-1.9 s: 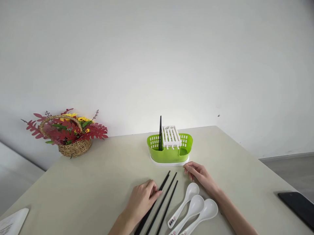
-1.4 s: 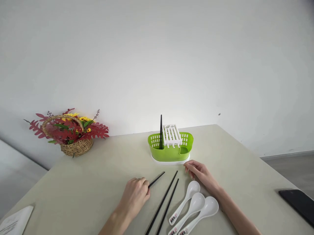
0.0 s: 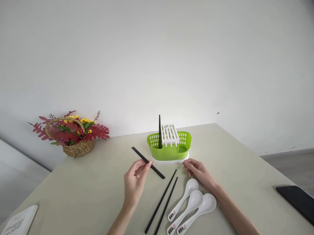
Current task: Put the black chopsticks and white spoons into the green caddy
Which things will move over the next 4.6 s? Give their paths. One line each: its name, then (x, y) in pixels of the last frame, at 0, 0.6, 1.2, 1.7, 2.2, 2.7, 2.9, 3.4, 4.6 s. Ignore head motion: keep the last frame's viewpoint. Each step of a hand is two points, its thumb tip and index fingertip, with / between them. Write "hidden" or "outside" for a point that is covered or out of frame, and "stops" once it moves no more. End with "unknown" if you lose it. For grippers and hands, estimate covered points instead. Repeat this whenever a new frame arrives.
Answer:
pair of black chopsticks: (148, 163) (159, 163) (157, 163) (157, 162) (153, 159) (141, 128) (150, 132) (157, 132) hidden
pair of black chopsticks: (164, 202) (164, 202) (164, 202) (164, 202) (164, 202) (164, 202) (164, 202) (164, 202) (168, 194)
left hand: (150, 164)/(149, 163) (154, 160)/(154, 159) (154, 161)/(153, 160) (152, 160)/(153, 160) (145, 156)/(146, 157) (143, 127)/(140, 126) (154, 129)/(151, 131) (159, 129)/(158, 129) (167, 201)/(167, 191)
right hand: (184, 162)/(184, 169) (186, 165)/(183, 170) (182, 171)/(183, 175) (184, 170)/(186, 174) (185, 169)/(183, 169) (185, 166)/(184, 168) stops

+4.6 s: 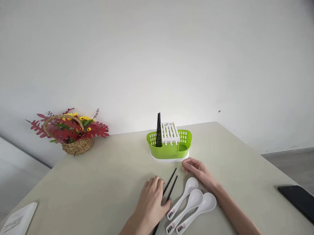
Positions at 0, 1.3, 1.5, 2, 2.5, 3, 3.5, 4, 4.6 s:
pair of black chopsticks: (167, 193) (156, 161) (157, 159) (156, 163) (157, 167) (164, 161) (162, 158) (160, 160) (159, 160)
left hand: (166, 200)/(167, 189) (159, 165)/(158, 161) (159, 168)/(160, 165) (158, 171)/(159, 168) (161, 173)/(163, 171) (167, 168)/(170, 164) (169, 162)/(167, 160) (169, 161)/(166, 161) (159, 158)/(160, 159)

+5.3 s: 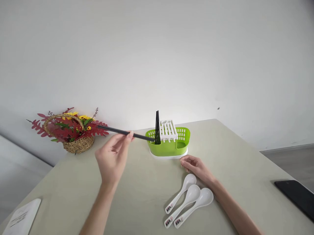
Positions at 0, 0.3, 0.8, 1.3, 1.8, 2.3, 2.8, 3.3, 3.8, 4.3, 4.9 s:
pair of black chopsticks: (127, 133) (141, 124) (153, 128) (155, 128) hidden hidden hidden hidden hidden hidden hidden
white soup spoon: (198, 204) (198, 204) (198, 204) (198, 204) (198, 204) (198, 204) (200, 215) (172, 156) (151, 133) (148, 134) (145, 136)
left hand: (132, 136)/(131, 135) (144, 124)/(143, 126) (157, 127)/(154, 130) (150, 127)/(149, 128) (146, 156)/(148, 163) (147, 159)/(148, 167) (148, 161)/(149, 170) (149, 163)/(150, 171) stops
right hand: (181, 161)/(180, 163) (181, 161)/(180, 164) (182, 159)/(181, 163) (182, 159)/(181, 163) (183, 158)/(182, 163) (203, 179)/(204, 185) (206, 199)/(214, 211) (181, 145)/(185, 149) (157, 126)/(156, 128) (151, 137)/(150, 136) (144, 139)/(146, 140)

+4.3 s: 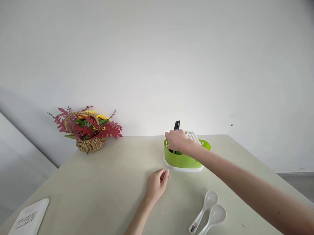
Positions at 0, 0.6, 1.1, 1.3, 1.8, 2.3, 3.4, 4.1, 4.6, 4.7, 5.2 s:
white soup spoon: (211, 222) (211, 222) (211, 222) (211, 222) (211, 222) (218, 229) (175, 144) (166, 140) (164, 142) (165, 141) (168, 141)
right hand: (173, 143)/(170, 142) (165, 144)/(166, 146) (171, 137)/(169, 137) (188, 152)/(183, 153) (227, 197)/(222, 196) (224, 213)/(232, 223) (186, 141)/(179, 141) (172, 144)/(169, 144) (166, 147)/(164, 141) (168, 147)/(163, 139) (199, 188)/(197, 193)

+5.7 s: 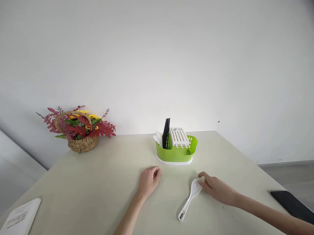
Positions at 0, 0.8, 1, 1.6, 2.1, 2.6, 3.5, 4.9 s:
white soup spoon: (191, 196) (169, 135) (166, 139) (161, 142) (200, 136) stops
green utensil caddy: (176, 149) (176, 149) (176, 149) (176, 149) (176, 151) (180, 149) (205, 141) (206, 139)
right hand: (200, 179)/(198, 180) (178, 128)/(179, 130) (175, 133)/(172, 136) (168, 142)/(165, 144) (168, 151)/(164, 141) (177, 148)/(172, 135) (204, 142)/(201, 125) (166, 175)/(160, 166)

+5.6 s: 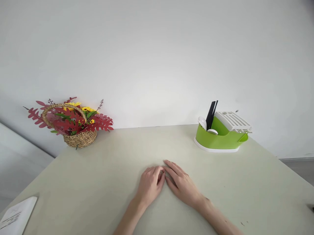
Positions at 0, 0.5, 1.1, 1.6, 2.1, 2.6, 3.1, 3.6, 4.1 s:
green utensil caddy: (221, 136) (221, 136) (221, 136) (221, 136) (221, 136) (221, 136) (219, 137) (217, 137) (201, 141)
right hand: (168, 177)/(161, 167) (168, 177)/(161, 168) (168, 177)/(161, 167) (169, 177)/(161, 168) (187, 165)/(181, 165) (232, 152)/(244, 145) (225, 153)/(238, 139) (221, 154)/(230, 142) (203, 154)/(209, 150)

